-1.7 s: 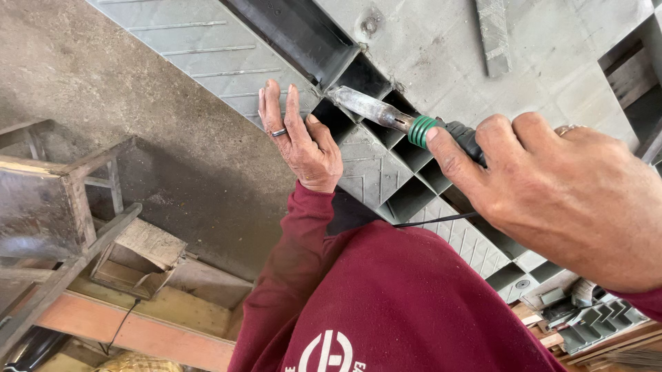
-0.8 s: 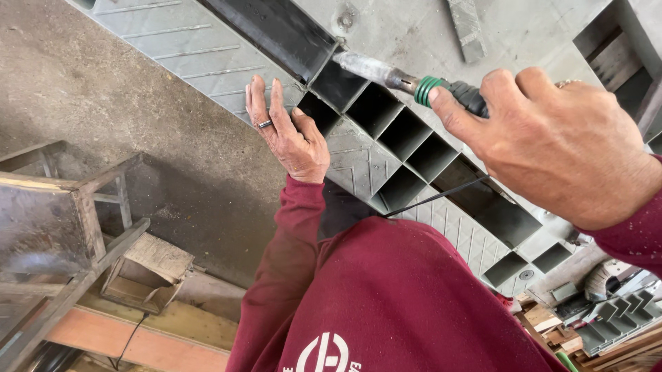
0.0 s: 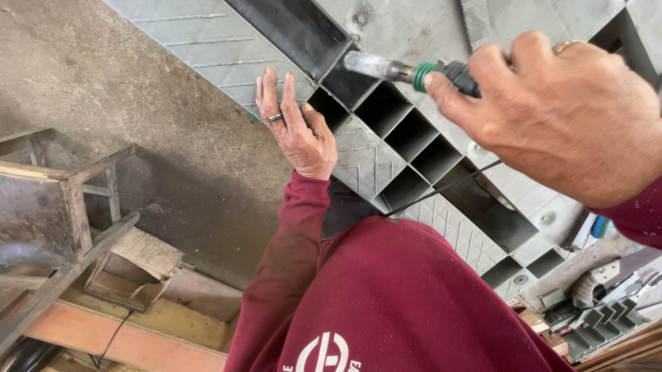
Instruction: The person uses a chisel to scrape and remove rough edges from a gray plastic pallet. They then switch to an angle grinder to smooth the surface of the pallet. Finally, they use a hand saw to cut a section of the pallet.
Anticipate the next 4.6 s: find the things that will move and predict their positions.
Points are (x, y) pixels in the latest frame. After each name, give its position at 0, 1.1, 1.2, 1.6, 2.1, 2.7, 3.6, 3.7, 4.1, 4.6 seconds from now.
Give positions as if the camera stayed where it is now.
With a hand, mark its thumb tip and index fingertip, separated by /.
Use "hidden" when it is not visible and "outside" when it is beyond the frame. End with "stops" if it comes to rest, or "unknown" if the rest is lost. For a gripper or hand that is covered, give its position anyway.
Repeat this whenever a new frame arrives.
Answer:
soldering iron with green and black handle: (422, 76) (399, 144) (387, 137) (394, 111) (415, 134) (387, 123) (480, 232) (490, 237) (513, 207) (528, 205)
gray plastic strip: (476, 23) (476, 23) (476, 23) (476, 23) outside hidden hidden hidden hidden hidden
left hand: (304, 107)/(287, 74) (337, 138)/(330, 116) (340, 137)/(337, 116) (348, 90)/(349, 71) outside outside (545, 300)/(551, 286) (544, 314)/(551, 293) (564, 280)/(553, 261) (564, 280)/(560, 258)
right hand: (484, 91)/(441, 67) (436, 207)/(427, 173) (425, 200)/(415, 165) (418, 171)/(424, 128) (425, 149)/(450, 124) (405, 120)/(431, 105) (541, 289)/(572, 294) (545, 292)/(572, 297) (565, 263)/(582, 266) (568, 276)/(586, 280)

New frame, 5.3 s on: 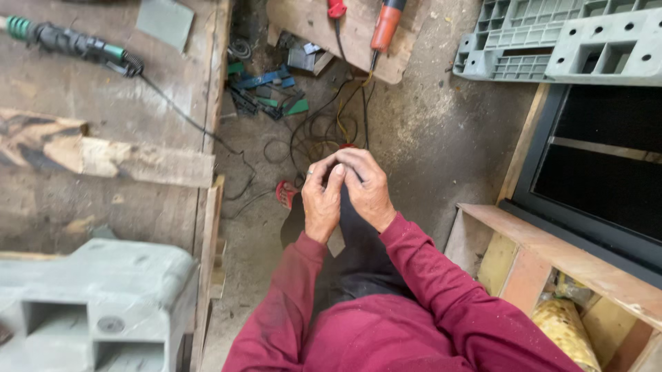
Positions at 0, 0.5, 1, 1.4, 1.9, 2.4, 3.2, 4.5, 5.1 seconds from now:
orange and black angle grinder: (389, 19) (387, 36) (390, 36) (316, 158) (273, 333) outside outside outside outside
left hand: (340, 168)/(337, 156) (394, 81)/(382, 62) (387, 87)/(365, 74) (386, 216)/(361, 212) outside outside outside outside outside
right hand: (346, 167)/(341, 155) (390, 47)/(401, 38) (375, 46)/(372, 47) (331, 219)/(310, 205) outside outside outside outside outside

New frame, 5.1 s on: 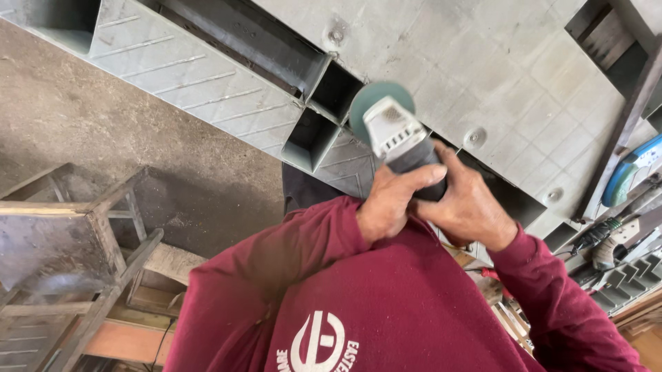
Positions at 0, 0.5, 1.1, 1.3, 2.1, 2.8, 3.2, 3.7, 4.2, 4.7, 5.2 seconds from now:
orange and black angle grinder: (405, 150) (394, 157) (415, 137) (431, 121) (379, 167) (376, 161) (374, 185) (411, 142) (405, 151) (380, 176) (423, 146)
left hand: (435, 174)/(433, 152) (422, 178)/(421, 154) (440, 161)/(441, 143) (455, 148)/(457, 129) (406, 185)/(402, 170) (406, 184)/(402, 171) (403, 192)/(398, 174) (439, 171)/(437, 149) (434, 174)/(432, 152) (409, 193)/(407, 173) (451, 169)/(451, 150)
right hand: (415, 202)/(427, 141) (403, 203)/(418, 140) (418, 188)/(440, 128) (424, 174)/(462, 120) (399, 242)/(415, 166) (399, 242)/(408, 164) (397, 252)/(403, 170) (431, 221)/(455, 143) (425, 223)/(446, 146) (414, 240)/(420, 166) (434, 217)/(462, 140)

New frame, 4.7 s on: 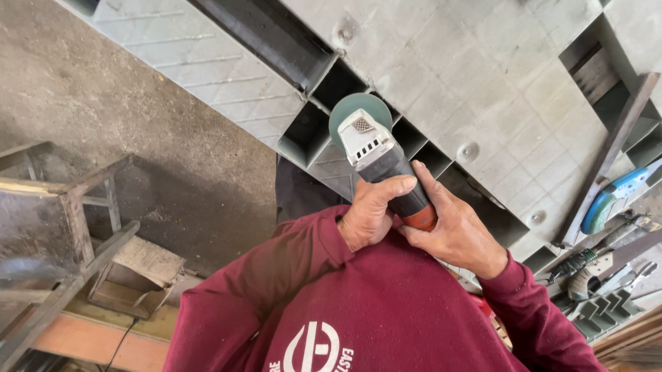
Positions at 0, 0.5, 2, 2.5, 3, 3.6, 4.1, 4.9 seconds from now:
orange and black angle grinder: (381, 163) (424, 139) (373, 104) (392, 117) (369, 129) (393, 116) (447, 222) (528, 343)
left hand: (407, 180)/(406, 164) (449, 163)/(450, 147) (395, 123)/(401, 117) (413, 136)/(415, 127) (390, 147)/(389, 136) (404, 135)/(407, 131) (456, 255)/(458, 241) (449, 337)/(496, 339)
right hand: (405, 229)/(420, 159) (427, 209)/(462, 138) (382, 190)/(421, 124) (382, 192)/(427, 130) (370, 196)/(404, 131) (383, 187)/(428, 129) (400, 254)/(454, 235) (521, 351)/(514, 330)

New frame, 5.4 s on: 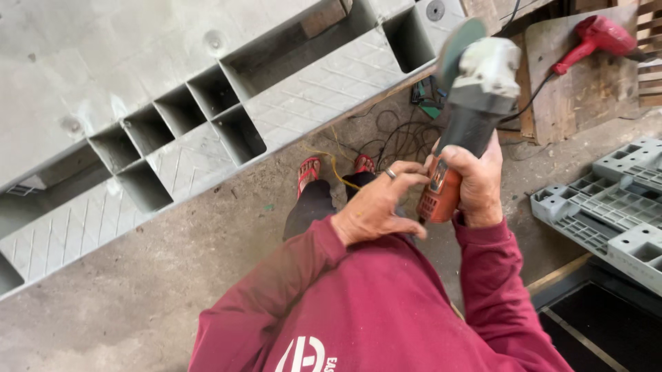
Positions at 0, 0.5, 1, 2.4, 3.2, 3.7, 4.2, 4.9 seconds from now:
orange and black angle grinder: (471, 122) (436, 64) (434, 26) (519, 128) (543, 88) (517, 118) (495, 112) (515, 128)
left hand: (422, 225)/(420, 178) (320, 85)/(306, 72) (316, 83)/(308, 70) (399, 28)/outside (483, 181)/(484, 141) (403, 77)/(374, 37) (358, 84)/(364, 36) (373, 81)/(375, 31)
right hand: (450, 148)/(461, 121) (430, 104)/(454, 46) (433, 70)/(451, 8) (503, 148)/(507, 131) (532, 104)/(518, 97) (508, 133)/(486, 129) (497, 129)/(471, 130) (509, 147)/(491, 139)

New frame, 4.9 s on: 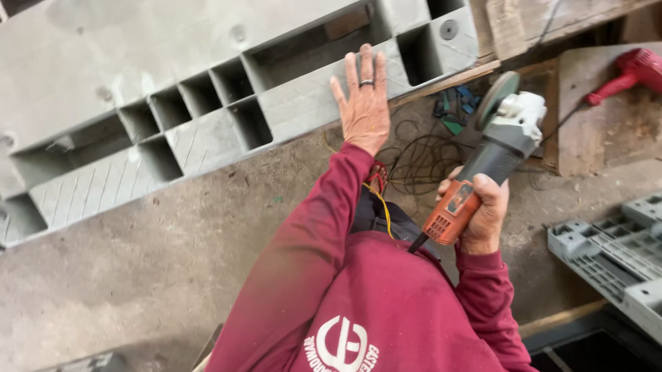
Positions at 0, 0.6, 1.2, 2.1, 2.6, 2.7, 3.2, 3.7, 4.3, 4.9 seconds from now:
orange and black angle grinder: (488, 160) (499, 154) (641, 142) outside outside outside outside outside stops
left hand: (375, 95)/(378, 49) (421, 120)/(409, 67) (567, 186)/(575, 144) (655, 179)/(661, 155) (630, 177)/(650, 156) (631, 179)/(650, 158) (635, 157)/(642, 140) (627, 143)/(625, 125) (376, 88)/(372, 80) (348, 47)/(350, 54)
right hand: (480, 178)/(469, 168) (484, 168)/(476, 156) (588, 152)/(582, 148) outside outside outside (654, 149)/(650, 157) (612, 150)/(615, 148) outside outside

